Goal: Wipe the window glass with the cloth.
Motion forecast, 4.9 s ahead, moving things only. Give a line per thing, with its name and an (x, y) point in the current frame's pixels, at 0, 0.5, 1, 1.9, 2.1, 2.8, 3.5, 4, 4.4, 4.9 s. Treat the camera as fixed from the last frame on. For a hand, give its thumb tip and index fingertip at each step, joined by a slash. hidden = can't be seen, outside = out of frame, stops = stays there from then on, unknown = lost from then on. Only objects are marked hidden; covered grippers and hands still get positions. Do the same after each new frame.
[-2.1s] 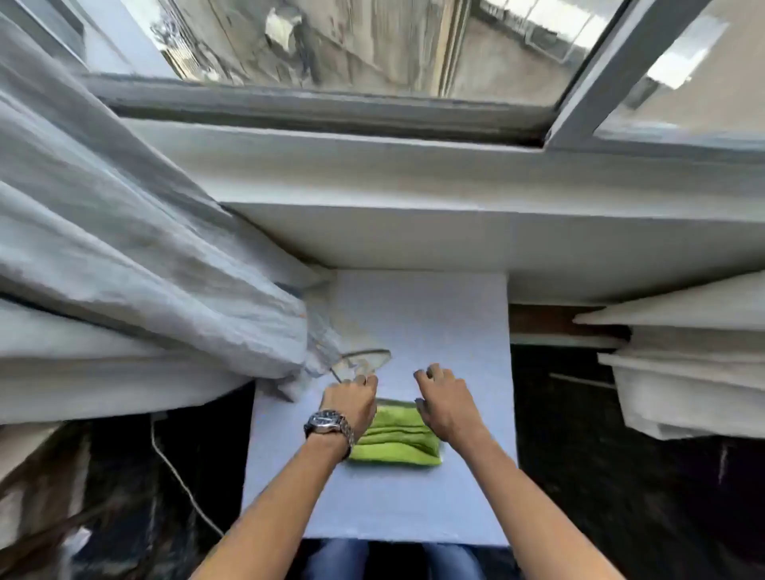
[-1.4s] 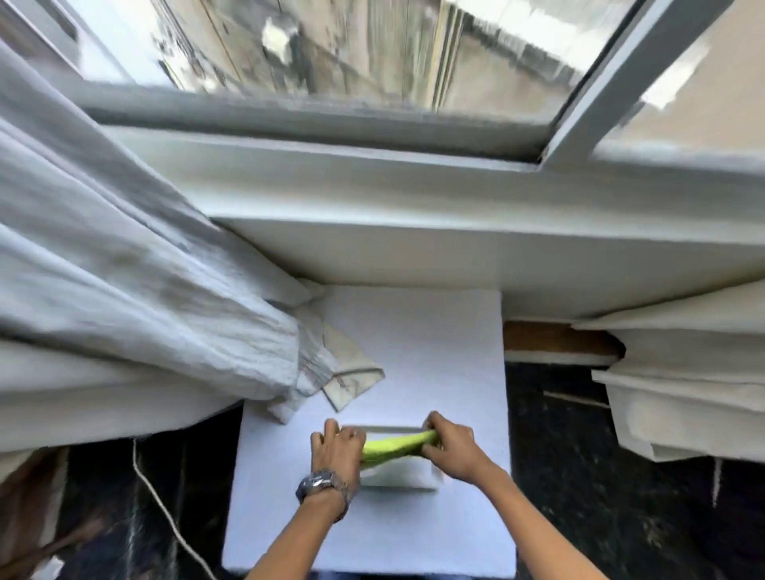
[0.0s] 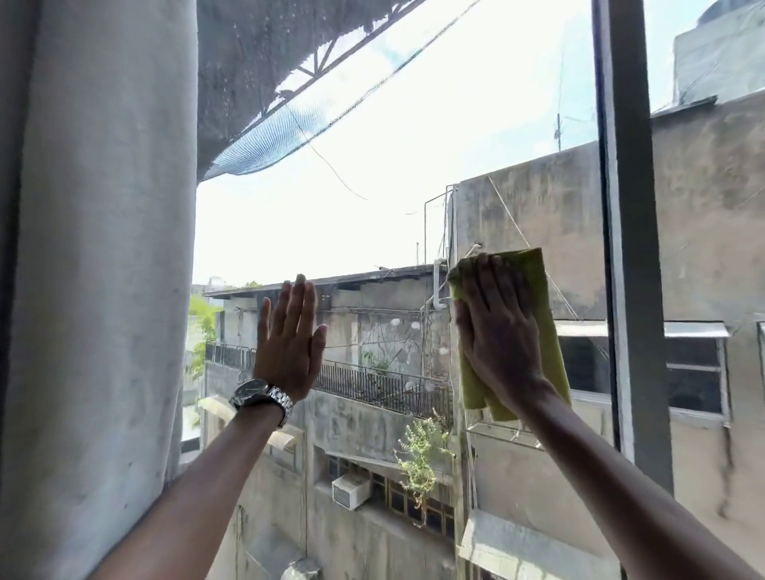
green cleaning cloth: (508, 332) (451, 411) (458, 268) (425, 347) (444, 272) (533, 428) (441, 390) (541, 454) (409, 287) (436, 373)
left hand: (319, 325)/(307, 285) (312, 328)/(305, 290) (311, 329)/(304, 289) (310, 330)/(305, 290) (310, 328)/(305, 289) (316, 331)/(304, 293) (318, 340)/(304, 303) stops
right hand: (464, 303)/(473, 267) (400, 426)/(374, 398) (403, 263)/(398, 225) (384, 379)/(350, 359) (390, 280)/(371, 256) (482, 448)/(468, 384) (386, 391)/(391, 342) (488, 461)/(480, 405) (357, 291)/(370, 243) (381, 378)/(393, 323)

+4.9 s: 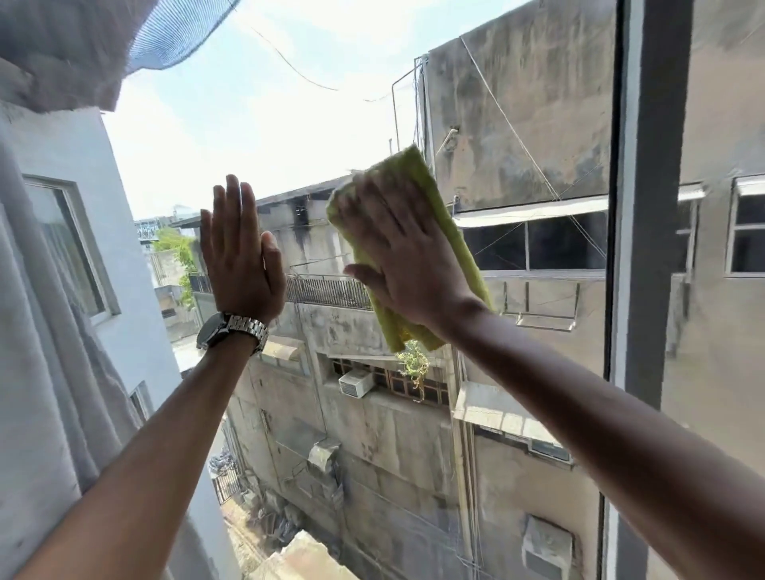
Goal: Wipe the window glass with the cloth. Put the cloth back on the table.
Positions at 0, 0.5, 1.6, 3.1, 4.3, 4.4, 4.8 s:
green cleaning cloth: (409, 249) (487, 340) (416, 317) (432, 335) (449, 379) (475, 428) outside
left hand: (260, 235)/(236, 188) (262, 235)/(239, 189) (257, 235)/(240, 192) (259, 241)/(234, 192) (459, 427)/(431, 412) (480, 480)/(466, 468) outside
right hand: (346, 263)/(352, 196) (432, 334)/(437, 278) (366, 345)/(327, 310) (396, 335)/(373, 295) (443, 337)/(429, 297) (458, 382)/(456, 354) outside

